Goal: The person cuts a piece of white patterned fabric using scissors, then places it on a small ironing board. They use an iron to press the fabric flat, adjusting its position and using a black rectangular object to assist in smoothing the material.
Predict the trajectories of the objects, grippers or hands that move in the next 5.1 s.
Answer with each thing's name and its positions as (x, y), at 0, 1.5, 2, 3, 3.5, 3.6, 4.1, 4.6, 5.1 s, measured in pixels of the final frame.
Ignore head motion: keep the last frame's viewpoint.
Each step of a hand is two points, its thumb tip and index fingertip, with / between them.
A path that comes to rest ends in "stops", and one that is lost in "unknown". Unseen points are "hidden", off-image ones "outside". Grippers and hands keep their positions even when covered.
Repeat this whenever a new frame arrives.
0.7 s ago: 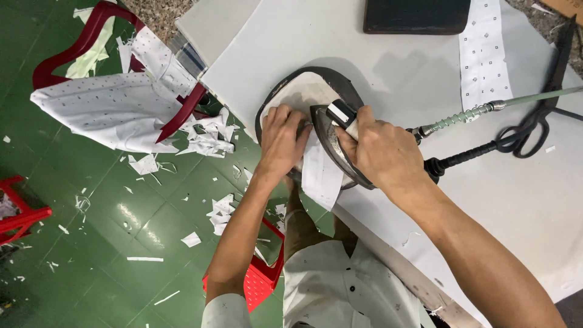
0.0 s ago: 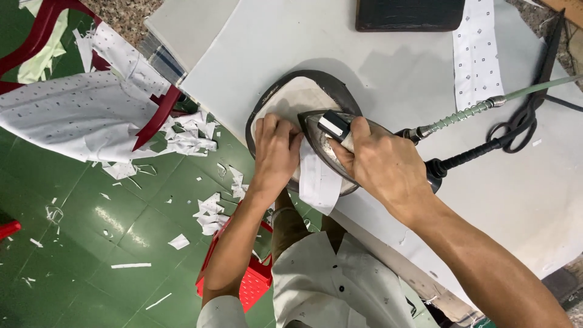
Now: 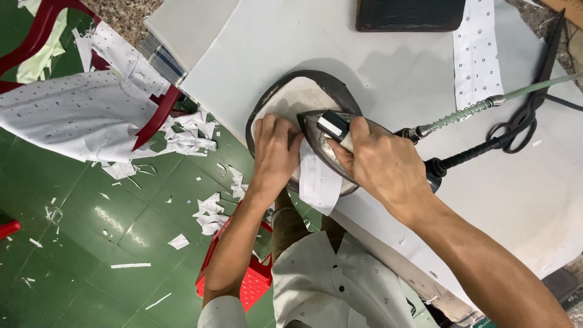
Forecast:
steam iron: (360, 150) (374, 153) (365, 159) (363, 168) (364, 165) (365, 167) (364, 164) (414, 212) (485, 233)
black rectangular block: (409, 14) (418, 11) (258, 54) (314, 212) (245, 200) (236, 194) (248, 161) (331, 146) (355, 155)
left hand: (300, 137)/(293, 134) (367, 44)/(391, 14) (256, 83)/(243, 47) (317, 221)/(307, 201) (254, 204)/(238, 177) (230, 200)/(220, 181) (250, 164)/(237, 134) (332, 160)/(347, 132) (342, 163)/(356, 141)
right hand: (333, 144)/(361, 136) (330, 144)/(350, 137) (331, 151)/(343, 121) (323, 150)/(347, 136) (324, 154)/(347, 139) (325, 151)/(345, 136) (324, 150)/(342, 137) (382, 209)/(397, 192) (491, 212)/(505, 224)

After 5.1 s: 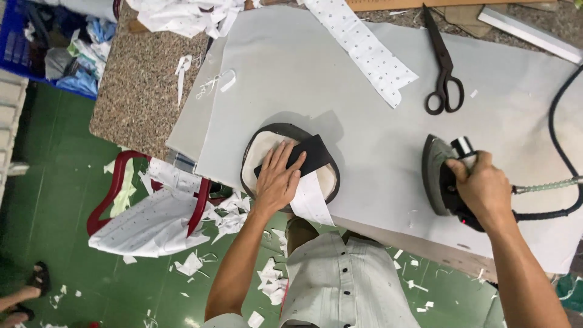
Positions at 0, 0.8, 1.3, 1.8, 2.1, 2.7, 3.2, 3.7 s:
steam iron: (460, 180) (479, 175) stops
black rectangular block: (294, 159) (296, 163) (214, 130) (207, 132) stops
small white fabric piece: (310, 198) (310, 198) (338, 217) (351, 201) (295, 220) (296, 231) (307, 208) (282, 207)
oval pressing pad: (290, 169) (290, 169) (290, 169) (306, 176) (305, 180) stops
left hand: (297, 170)/(305, 153) (308, 178)/(306, 154) (228, 132)/(220, 115) (284, 184)/(263, 182) (267, 210)/(273, 185) (264, 217)/(267, 206) (257, 207)/(240, 189) (277, 207)/(275, 222)
right hand: (452, 160)/(477, 165) (317, 211)/(327, 205) (347, 250)/(347, 250) (356, 232)/(354, 226) (317, 246)/(314, 243) (316, 247)/(316, 245) (324, 234)/(325, 232) (303, 227)/(313, 186)

